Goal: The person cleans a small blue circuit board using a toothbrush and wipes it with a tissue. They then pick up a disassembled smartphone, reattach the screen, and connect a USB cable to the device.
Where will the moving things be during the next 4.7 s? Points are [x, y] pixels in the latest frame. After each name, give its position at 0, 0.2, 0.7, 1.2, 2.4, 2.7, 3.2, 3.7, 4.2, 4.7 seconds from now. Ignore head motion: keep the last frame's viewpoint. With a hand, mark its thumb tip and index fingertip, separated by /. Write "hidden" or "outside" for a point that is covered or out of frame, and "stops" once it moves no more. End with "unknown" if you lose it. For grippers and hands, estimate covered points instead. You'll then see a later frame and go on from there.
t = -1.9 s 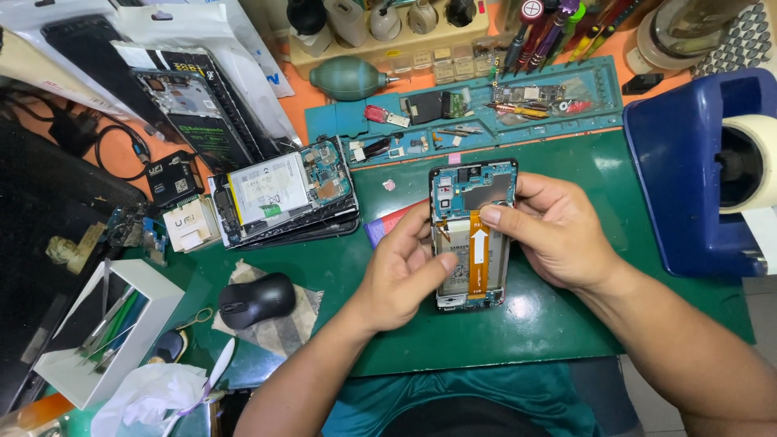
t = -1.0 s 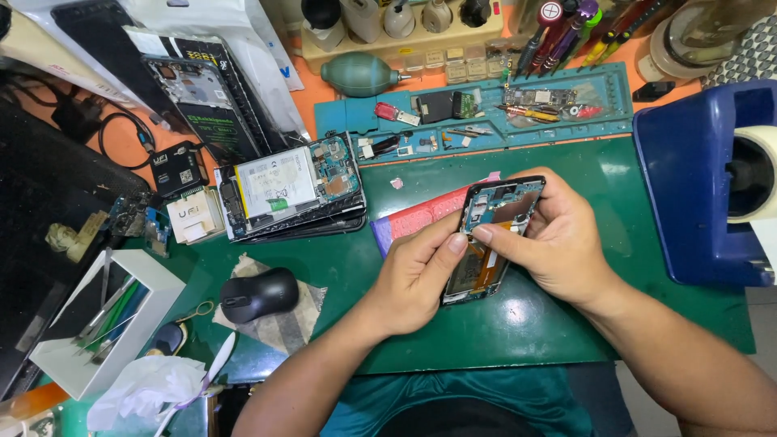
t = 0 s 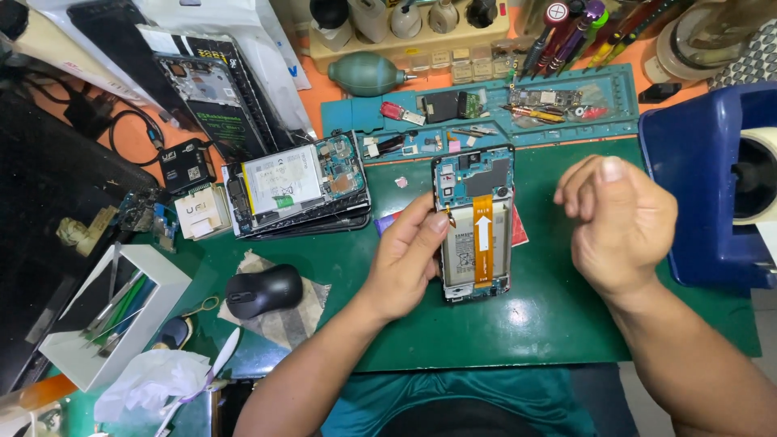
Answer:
disassembled smartphone with orange flex cable: [474, 223] [472, 224] [458, 220] [459, 220] [451, 217] [446, 217] [458, 207] [465, 262] [454, 263] [453, 262]
left hand: [443, 221]/[463, 195] [448, 223]/[463, 198] [441, 221]/[450, 202] [443, 223]/[449, 199] [428, 214]/[432, 223] [421, 209]/[426, 222] [426, 217]/[437, 216] [437, 270]/[435, 243] [446, 280]/[444, 258] [456, 281]/[453, 263]
right hand: [602, 169]/[587, 210] [509, 221]/[517, 200] [467, 240]/[457, 216] [462, 242]/[452, 213] [461, 250]/[447, 207] [463, 248]/[451, 201] [446, 269]/[465, 183] [486, 299]/[446, 223] [487, 282]/[443, 223] [483, 276]/[441, 234]

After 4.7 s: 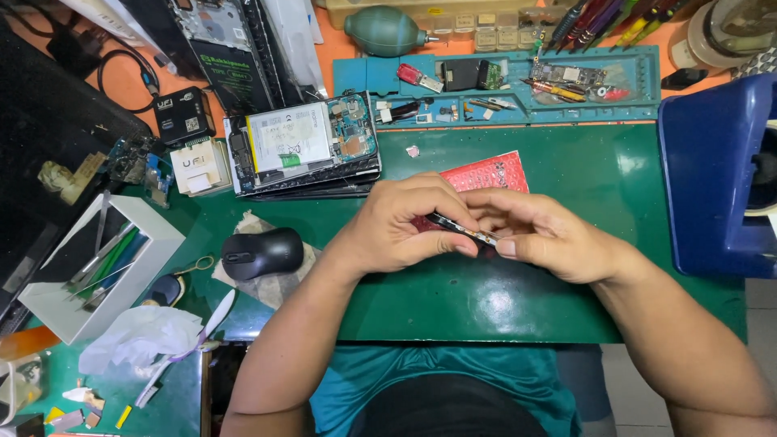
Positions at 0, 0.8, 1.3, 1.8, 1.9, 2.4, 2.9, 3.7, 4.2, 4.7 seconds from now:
disassembled smartphone with orange flex cable: [471, 232] [483, 233] [484, 234] [484, 233] [485, 233] [484, 234] [484, 233] [484, 234] [483, 235] [503, 239]
left hand: [477, 250]/[474, 232] [470, 211]/[467, 199] [471, 211]/[468, 196] [471, 210]/[468, 198] [473, 211]/[469, 199] [472, 213]/[470, 200] [474, 213]/[468, 201] [473, 215]/[467, 202] [469, 214]/[467, 206] [449, 239]/[485, 224]
right hand: [499, 249]/[456, 205] [505, 223]/[450, 210] [506, 223]/[452, 210] [508, 224]/[455, 213] [507, 224]/[457, 213] [506, 225]/[457, 216] [504, 224]/[458, 217] [507, 224]/[464, 219] [504, 227]/[458, 218] [524, 277]/[485, 194]

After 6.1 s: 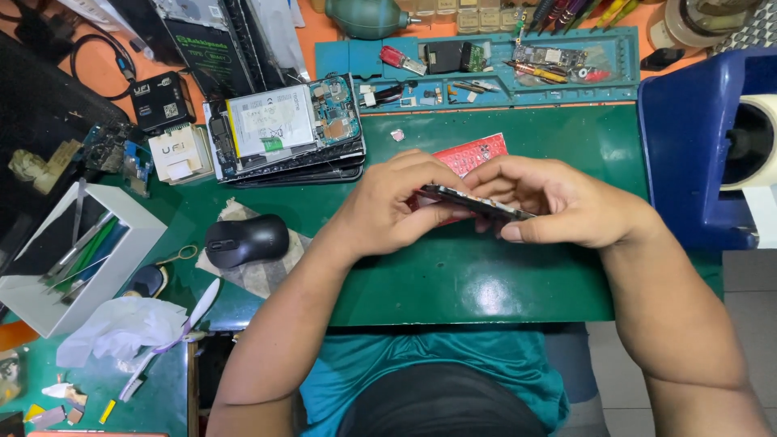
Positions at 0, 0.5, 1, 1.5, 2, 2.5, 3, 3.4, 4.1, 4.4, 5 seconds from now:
disassembled smartphone with orange flex cable: [483, 205] [486, 208] [486, 205] [481, 207] [484, 205] [484, 204] [461, 187] stops
left hand: [461, 211]/[465, 196] [463, 202]/[463, 182] [466, 200]/[465, 180] [463, 202]/[463, 184] [466, 196]/[466, 180] [464, 194]/[463, 182] [449, 171]/[444, 166] stops
right hand: [504, 238]/[464, 190] [503, 199]/[446, 184] [495, 190]/[452, 192] [498, 200]/[451, 192] [499, 192]/[448, 189] [503, 190]/[450, 192] [491, 181]/[490, 153] [480, 173]/[478, 159] [474, 175]/[472, 161] stops

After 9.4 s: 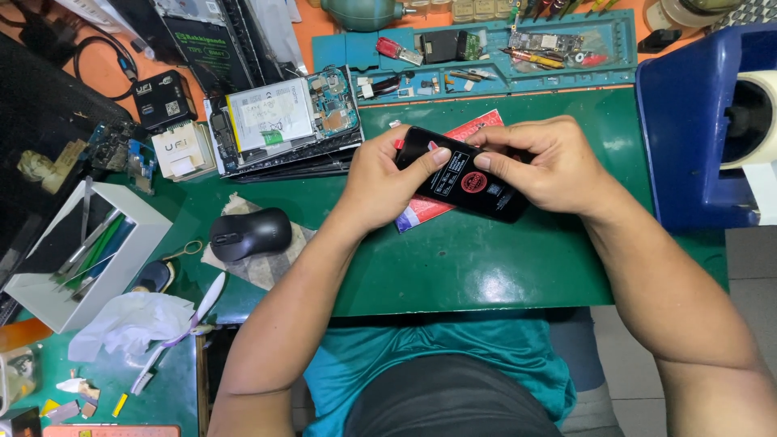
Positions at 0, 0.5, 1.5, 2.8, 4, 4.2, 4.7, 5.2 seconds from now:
disassembled smartphone with orange flex cable: [464, 175] [464, 174] [479, 162] [455, 158] [455, 165] [460, 166] [472, 173] [476, 180]
left hand: [445, 152]/[439, 150] [445, 150]/[439, 149] [430, 168]/[450, 166] [438, 148]/[427, 135] [465, 225]/[416, 113] [476, 227]/[432, 134] [488, 216]/[469, 141] [492, 230]/[477, 144]
right hand: [475, 160]/[471, 145] [476, 160]/[472, 145] [505, 181]/[497, 180] [501, 152]/[489, 116] [487, 205]/[481, 191] [483, 214]/[479, 198] [484, 195]/[478, 196] [484, 202]/[482, 200]

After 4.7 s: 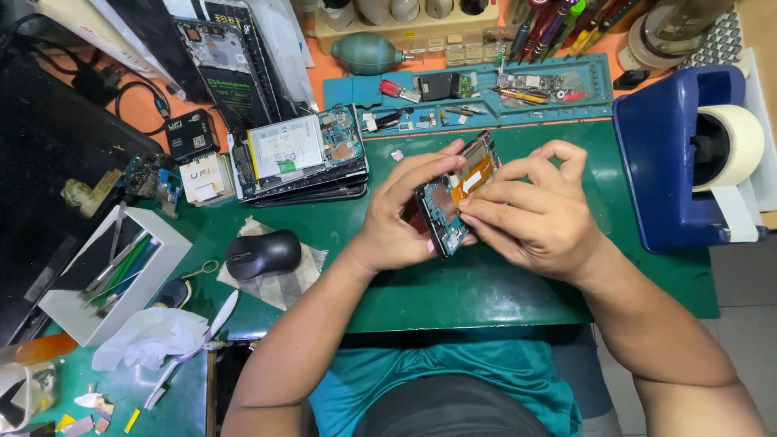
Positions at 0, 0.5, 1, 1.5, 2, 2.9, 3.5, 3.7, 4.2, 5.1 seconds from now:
disassembled smartphone with orange flex cable: [459, 192] [463, 198] [427, 169] [405, 162] [402, 148] [362, 151] [373, 151] [372, 153] [375, 161] [377, 160]
braided multi-head USB cable with blue-lit meter: hidden hidden hidden outside outside [609, 163] [620, 191] [623, 194] [608, 201] [608, 203]
left hand: [475, 230]/[454, 165] [479, 243]/[462, 167] [406, 203]/[368, 103] [354, 165]/[403, 106] [420, 183]/[402, 121] [415, 174]/[386, 132] [422, 171]/[394, 127] [423, 169]/[393, 123] [438, 182]/[376, 117] [438, 183]/[385, 121]
right hand: [469, 210]/[464, 212] [470, 217]/[469, 216] [614, 253]/[604, 235] [775, 237]/outside [734, 338]/[719, 340] [520, 172]/[511, 154] [494, 208]/[498, 186] [498, 189]/[501, 182] [481, 187]/[489, 182] [479, 185]/[488, 179]

